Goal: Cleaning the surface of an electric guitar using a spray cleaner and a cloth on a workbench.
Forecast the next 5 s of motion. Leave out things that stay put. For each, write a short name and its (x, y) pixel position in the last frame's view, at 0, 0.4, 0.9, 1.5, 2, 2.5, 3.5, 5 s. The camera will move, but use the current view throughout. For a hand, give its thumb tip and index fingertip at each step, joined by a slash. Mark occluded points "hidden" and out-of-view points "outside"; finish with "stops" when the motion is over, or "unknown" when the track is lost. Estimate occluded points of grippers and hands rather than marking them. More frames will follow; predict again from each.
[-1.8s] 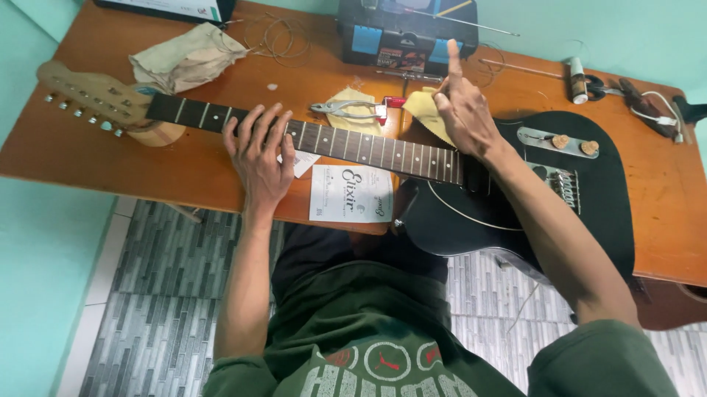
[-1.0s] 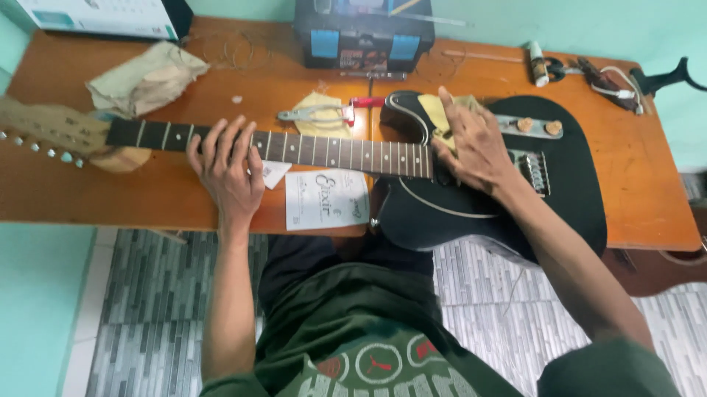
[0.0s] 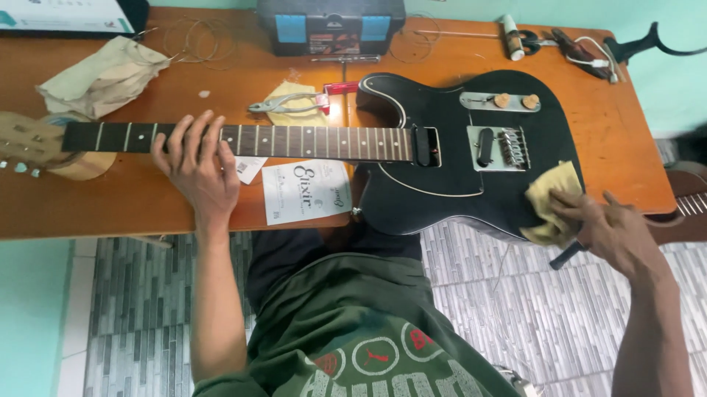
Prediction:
yellow cleaning cloth: (551, 201) (562, 154) (631, 154) (548, 196) (555, 164) (557, 163) (558, 183) (539, 99)
right hand: (587, 221)/(565, 186) (554, 143)/(556, 133) (694, 150)/(681, 138) (602, 175)/(598, 160) (574, 167)/(596, 149) (532, 192)/(560, 161) (569, 188)/(551, 160) (540, 94)/(537, 67)

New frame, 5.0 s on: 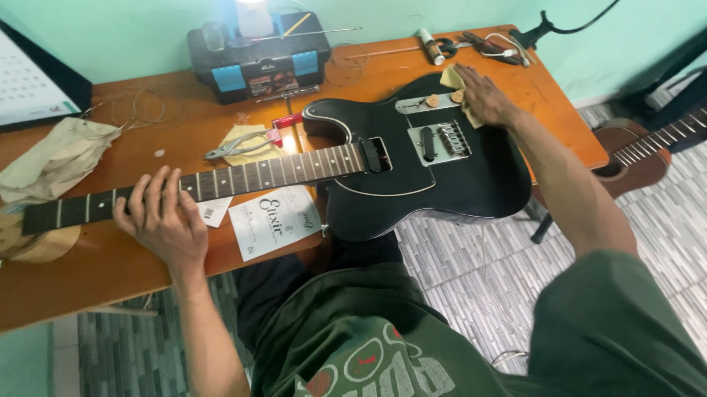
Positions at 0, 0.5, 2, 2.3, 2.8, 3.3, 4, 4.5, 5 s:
yellow cleaning cloth: (460, 92) (492, 131) (433, 110) (455, 108) (481, 116) (463, 115) (478, 151) (493, 182) (506, 185)
right hand: (461, 87)/(453, 65) (502, 137)/(496, 107) (340, 113)/(383, 79) (401, 87)/(445, 70) (378, 95)/(415, 85) (409, 89)/(410, 90) (478, 142)/(475, 124) (487, 179)/(486, 146) (510, 166)/(510, 160)

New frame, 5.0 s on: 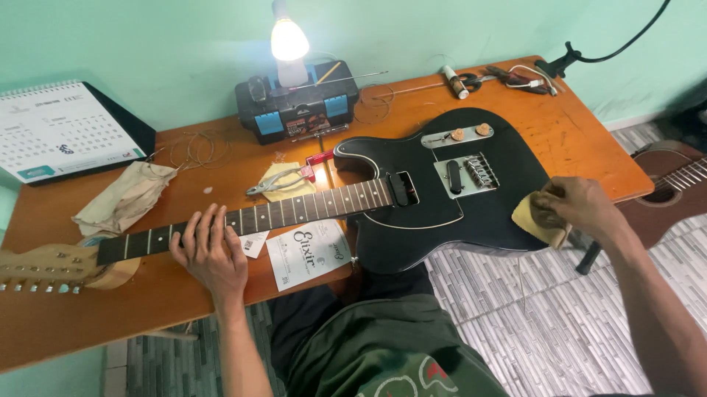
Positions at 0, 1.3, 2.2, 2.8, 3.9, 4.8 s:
yellow cleaning cloth: (540, 218) (523, 214) (531, 215) (517, 164) (512, 176) (463, 153)
right hand: (545, 198)/(544, 193) (511, 210)/(548, 156) (532, 199)/(522, 175) (521, 153)/(517, 126) (498, 170)/(482, 148) (461, 135)/(443, 131)

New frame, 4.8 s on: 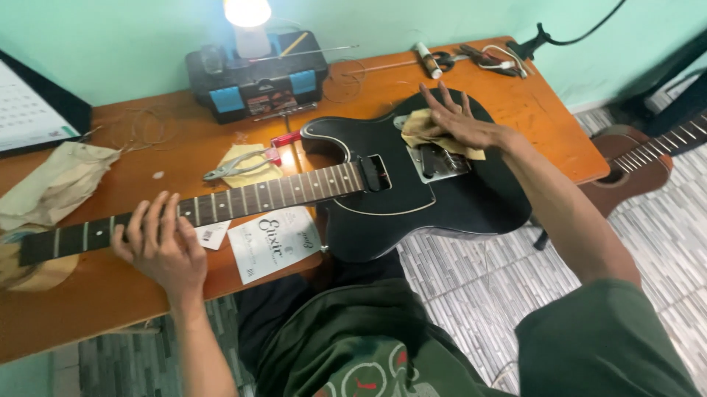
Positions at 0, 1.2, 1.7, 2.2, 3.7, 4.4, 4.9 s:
yellow cleaning cloth: (436, 132) (492, 211) (490, 184) (504, 190) (497, 208) (378, 230) (356, 248)
right hand: (435, 114)/(416, 109) (473, 194)/(483, 164) (499, 162)/(507, 140) (501, 227)/(484, 175) (489, 218)/(494, 190) (388, 260)/(376, 234) (361, 298)/(348, 249)

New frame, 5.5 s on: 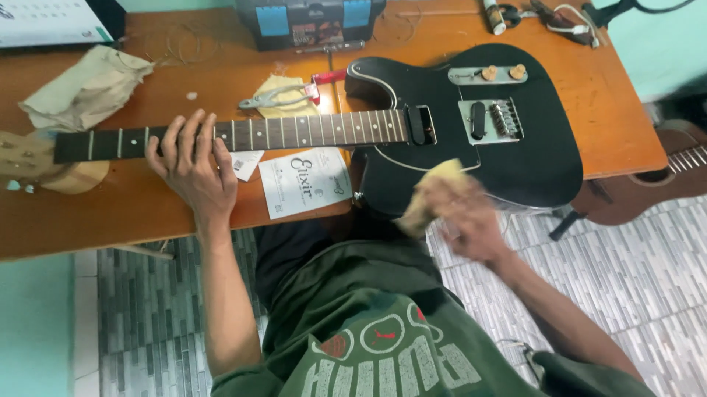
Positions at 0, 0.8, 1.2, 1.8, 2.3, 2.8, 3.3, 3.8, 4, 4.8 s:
yellow cleaning cloth: (433, 194) (432, 194) (443, 190) (437, 201) (412, 225) (400, 232) (524, 234) (414, 210) (404, 213) (413, 206)
right hand: (431, 230)/(419, 200) (426, 231)/(418, 200) (429, 226)/(423, 196) (438, 207)/(431, 201) (425, 184)/(424, 189) (421, 277)/(401, 264) (517, 230)/(522, 228) (423, 211)/(420, 211) (405, 214)/(408, 211) (408, 216)/(414, 211)

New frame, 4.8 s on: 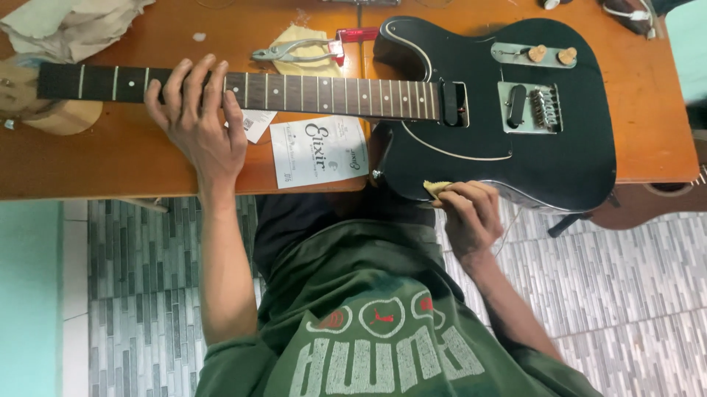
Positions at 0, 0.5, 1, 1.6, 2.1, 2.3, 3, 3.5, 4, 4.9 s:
yellow cleaning cloth: (437, 191) (430, 196) (431, 192) (433, 192) (447, 196) (433, 195) (439, 201) (436, 191) (421, 160) (532, 183)
right hand: (431, 201)/(437, 197) (442, 201)/(442, 196) (432, 201)/(436, 197) (430, 200)/(435, 198) (434, 202)/(445, 198) (432, 203)/(438, 201) (430, 195)/(438, 202) (429, 201)/(435, 196) (400, 224)/(381, 154) (540, 159)/(546, 139)

